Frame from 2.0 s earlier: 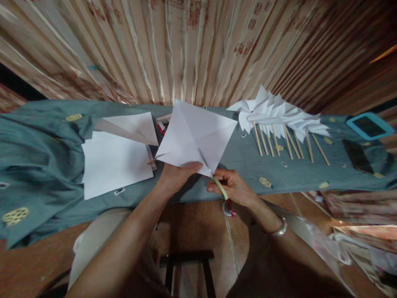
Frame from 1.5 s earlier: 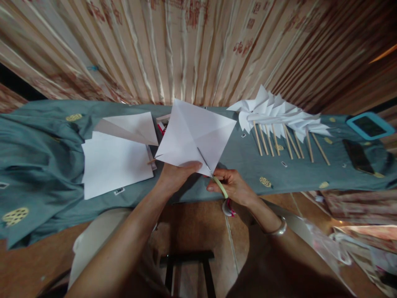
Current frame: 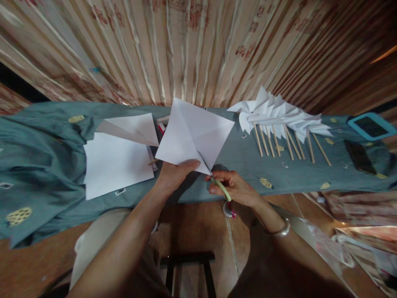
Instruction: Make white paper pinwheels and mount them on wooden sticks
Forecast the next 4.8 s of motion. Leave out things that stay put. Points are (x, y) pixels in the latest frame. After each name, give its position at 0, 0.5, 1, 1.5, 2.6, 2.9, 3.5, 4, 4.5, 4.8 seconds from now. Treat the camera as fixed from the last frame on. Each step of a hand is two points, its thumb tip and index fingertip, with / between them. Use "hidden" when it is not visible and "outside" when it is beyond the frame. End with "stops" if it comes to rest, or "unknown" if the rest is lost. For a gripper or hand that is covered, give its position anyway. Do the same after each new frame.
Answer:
white paper square with diagonal slits: (193, 137) (191, 137) (213, 159) (207, 141) (188, 140) (173, 127) (181, 130) stops
scissors with light green handles: (215, 179) (255, 159) (252, 151) (244, 145) (218, 153) (216, 175) stops
left hand: (200, 162)/(192, 154) (197, 161)/(188, 153) (207, 173)/(203, 164) (190, 149)/(194, 148) (194, 156)/(183, 142) (186, 147)/(173, 132) (193, 150)/(183, 136) (193, 151)/(183, 137) stops
right hand: (207, 194)/(205, 186) (252, 167)/(241, 162) (237, 162)/(239, 155) (228, 153)/(230, 150) (206, 158)/(207, 157) (213, 185)/(207, 184) stops

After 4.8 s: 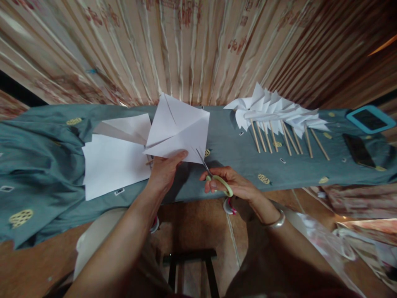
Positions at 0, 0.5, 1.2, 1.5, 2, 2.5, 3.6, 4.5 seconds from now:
left hand: (190, 151)/(181, 138) (190, 153)/(181, 140) (190, 152)/(182, 140) (190, 152)/(183, 141) (190, 151)/(181, 141) (188, 152)/(182, 147) stops
right hand: (207, 185)/(202, 183) (205, 189)/(201, 184) (203, 190)/(202, 184) (203, 191)/(201, 183) (203, 192)/(201, 182) (199, 193)/(198, 182) (197, 193)/(196, 182) (196, 191)/(196, 180)

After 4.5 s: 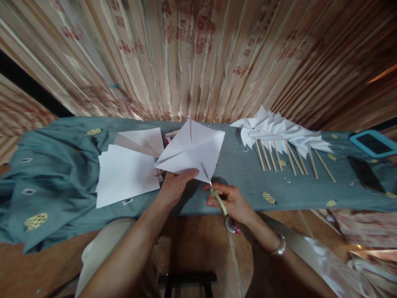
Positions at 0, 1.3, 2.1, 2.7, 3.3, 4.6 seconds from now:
white paper square with diagonal slits: (192, 149) (196, 153) (196, 154) (197, 154) (201, 158) (200, 156)
left hand: (200, 170)/(192, 159) (202, 173)/(197, 165) (203, 173)/(197, 163) (203, 175)/(198, 167) (205, 178)/(201, 167) (206, 179)/(200, 169)
right hand: (204, 206)/(202, 194) (204, 204)/(208, 199) (204, 204)/(205, 194) (204, 203)/(212, 201) (205, 202)/(207, 196) (205, 201)/(206, 196)

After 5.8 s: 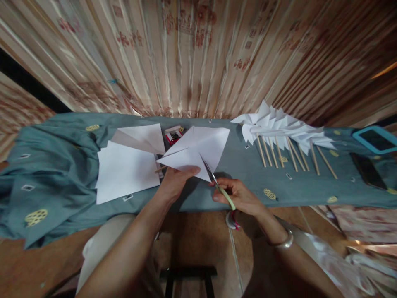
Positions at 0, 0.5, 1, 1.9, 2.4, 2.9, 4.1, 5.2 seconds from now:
white paper square with diagonal slits: (196, 150) (198, 157) (216, 172) (202, 159) (183, 144) (183, 143) (189, 143) (186, 141)
scissors with light green handles: (217, 184) (267, 159) (253, 161) (234, 161) (220, 180) (213, 190) (217, 186) (216, 185)
left hand: (202, 169)/(195, 161) (203, 174)/(198, 164) (214, 194)/(214, 184) (210, 173)/(201, 161) (194, 156)/(180, 144) (195, 156)/(182, 145) (198, 166)/(192, 164) (196, 164)/(189, 164)
right hand: (210, 201)/(210, 191) (251, 168)/(252, 159) (239, 171)/(245, 157) (219, 169)/(222, 160) (212, 191)/(210, 185) (208, 208)/(208, 199) (211, 202)/(209, 195) (210, 203)/(208, 192)

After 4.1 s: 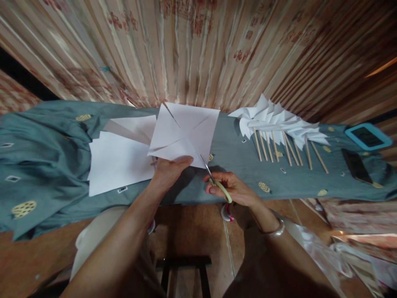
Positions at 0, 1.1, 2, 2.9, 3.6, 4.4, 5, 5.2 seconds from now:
white paper square with diagonal slits: (185, 135) (182, 132) (182, 135) (187, 135) (187, 135) (192, 140) stops
left hand: (194, 158)/(188, 156) (192, 156)/(185, 157) (193, 158)/(186, 158) (195, 160)/(187, 159) (195, 160)/(188, 158) (198, 164)/(193, 156) stops
right hand: (206, 193)/(205, 187) (205, 195)/(203, 185) (204, 194)/(203, 183) (203, 194)/(202, 182) (203, 192)/(203, 182) (202, 192)/(199, 182) (201, 190)/(198, 181) (202, 192)/(201, 186)

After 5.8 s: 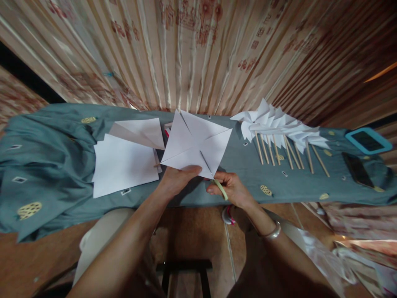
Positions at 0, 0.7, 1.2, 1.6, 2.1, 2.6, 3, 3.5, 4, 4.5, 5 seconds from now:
white paper square with diagonal slits: (197, 143) (197, 143) (199, 145) (199, 145) (197, 145) (196, 145) (197, 144) (206, 151) (214, 166) (210, 166) (209, 166)
scissors with light green handles: (214, 178) (214, 178) (215, 177) (215, 177) (214, 177) (215, 178) (216, 181) (254, 173) (246, 159) stops
right hand: (205, 193)/(201, 184) (206, 195)/(205, 188) (207, 193)/(212, 191) (207, 194)/(211, 190) (207, 194)/(207, 188) (208, 193)/(204, 187) (208, 198)/(208, 190) (243, 182)/(246, 171) (247, 168)/(249, 160) (213, 174)/(208, 160) (203, 175)/(200, 162)

